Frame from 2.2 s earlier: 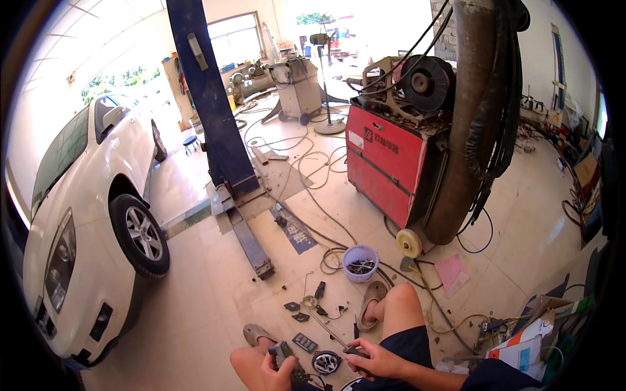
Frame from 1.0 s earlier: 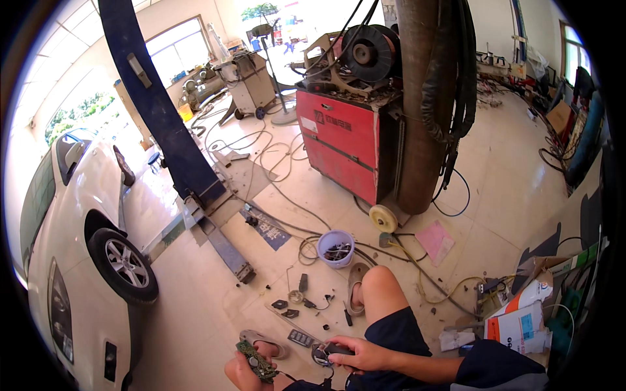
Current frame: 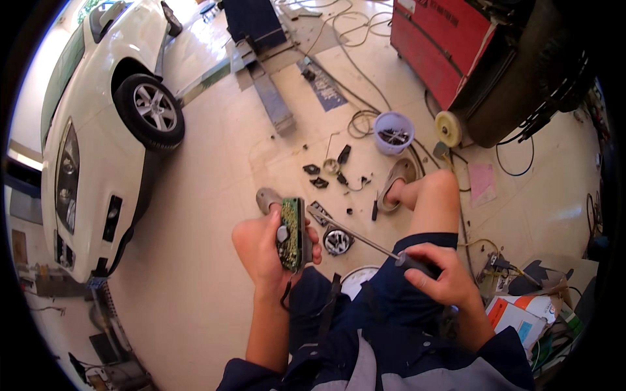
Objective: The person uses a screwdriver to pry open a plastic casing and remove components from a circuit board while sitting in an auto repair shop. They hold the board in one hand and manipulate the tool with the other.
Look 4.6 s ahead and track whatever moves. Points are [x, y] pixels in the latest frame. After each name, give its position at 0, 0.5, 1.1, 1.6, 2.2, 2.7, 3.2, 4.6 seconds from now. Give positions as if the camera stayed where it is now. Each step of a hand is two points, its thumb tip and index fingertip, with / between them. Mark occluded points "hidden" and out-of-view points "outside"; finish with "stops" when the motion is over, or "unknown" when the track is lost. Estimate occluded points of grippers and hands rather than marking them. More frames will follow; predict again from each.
green circuit board with gray housing: [291, 235] [299, 243] [306, 262] [322, 268] [324, 296] [336, 321] [341, 324] [333, 315]
long flathead screwdriver with dark handle: [381, 250] [385, 252] [385, 274] [390, 282] [398, 290] [395, 316] [395, 319] [362, 325]
left hand: [273, 216]/[303, 222] [280, 219]/[311, 228] [292, 230]/[325, 257] [308, 241]/[333, 262] [322, 258]/[342, 297] [334, 286]/[346, 329] [350, 309]/[347, 328] [310, 300]/[346, 322]
right hand: [408, 277]/[408, 257] [415, 276]/[413, 256] [399, 289]/[415, 295] [407, 290]/[426, 297] [410, 296]/[427, 296] [407, 320]/[419, 317] [407, 316]/[421, 303] [371, 331]/[389, 323]

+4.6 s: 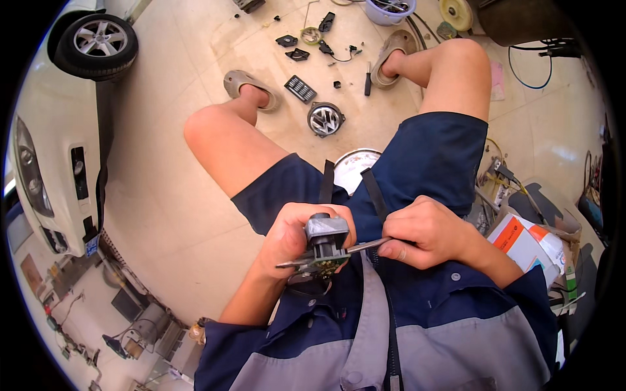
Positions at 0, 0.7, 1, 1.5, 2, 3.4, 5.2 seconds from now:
green circuit board with gray housing: [326, 246] [314, 248] [324, 233] [344, 199] [337, 215] [337, 212] [341, 179]
long flathead screwdriver with dark handle: [367, 245] [432, 223] [435, 185] [427, 170] [429, 165] [422, 160] [407, 139]
left hand: [282, 231]/[346, 248] [312, 297]/[319, 216] [341, 272]/[317, 205] [355, 207]/[334, 188] [325, 147]/[367, 213] [322, 147]/[365, 206] [320, 169]/[330, 185]
right hand: [380, 256]/[404, 243] [413, 222]/[423, 216] [401, 224]/[404, 210] [372, 232]/[370, 195] [383, 204]/[376, 203] [381, 205]/[376, 203] [364, 194]/[371, 175]

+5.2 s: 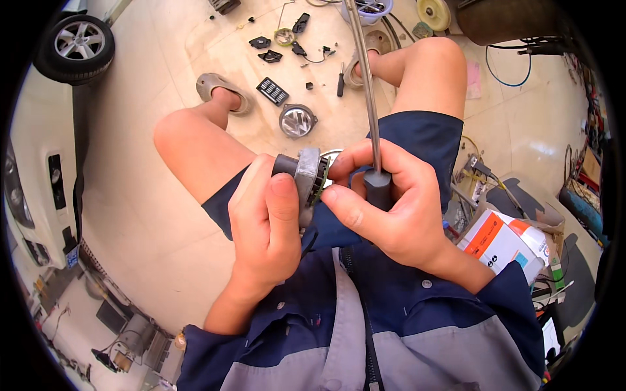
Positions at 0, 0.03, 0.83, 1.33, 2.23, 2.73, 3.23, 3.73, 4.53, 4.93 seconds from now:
green circuit board with gray housing: [306, 184] [306, 184] [295, 201] [292, 206] [288, 208] [289, 205] [273, 209] [272, 219] [279, 239] [279, 240]
long flathead screwdriver with dark handle: [375, 139] [375, 141] [373, 142] [372, 145] [371, 148] [378, 153] [367, 160] [362, 168] [338, 150] [337, 151]
left hand: [282, 174]/[296, 189] [283, 175]/[295, 189] [311, 223]/[297, 183] [309, 232]/[294, 188] [308, 236]/[294, 194] [315, 234]/[303, 194] [299, 240]/[283, 185] [281, 253]/[284, 195] [241, 251]/[295, 193] [252, 253]/[306, 195]
right hand: [330, 198]/[337, 178] [330, 199]/[337, 178] [332, 214]/[336, 190] [331, 219]/[334, 198] [331, 218]/[333, 207] [328, 213]/[332, 206] [316, 220]/[319, 210] [311, 234]/[314, 219] [301, 222]/[302, 201] [303, 223]/[306, 205]

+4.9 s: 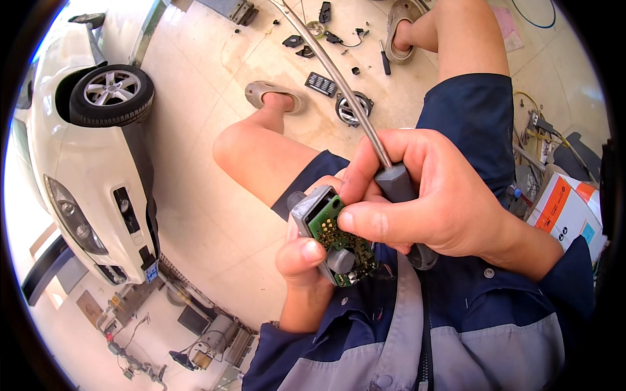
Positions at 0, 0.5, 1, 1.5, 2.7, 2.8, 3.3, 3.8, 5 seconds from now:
green circuit board with gray housing: [333, 238] [334, 239] [335, 231] [338, 200] [347, 204] [348, 207] [352, 227] [348, 225] [288, 239]
long flathead screwdriver with dark handle: [375, 142] [376, 145] [385, 144] [408, 126] [417, 119] [417, 119] [409, 128] [411, 139] [480, 174]
left hand: [309, 252]/[358, 188] [311, 260]/[359, 194] [333, 262]/[357, 206] [370, 223]/[341, 188] [379, 231]/[346, 193] [379, 233]/[347, 194] [378, 243]/[348, 205] [376, 239]/[345, 202] [249, 234]/[318, 206]
right hand: [350, 220]/[353, 201] [349, 226]/[353, 204] [361, 229]/[364, 204] [380, 207]/[365, 164] [390, 213]/[377, 170] [391, 213]/[378, 170] [401, 240]/[377, 185] [401, 231]/[374, 174] [551, 206]/[544, 152]

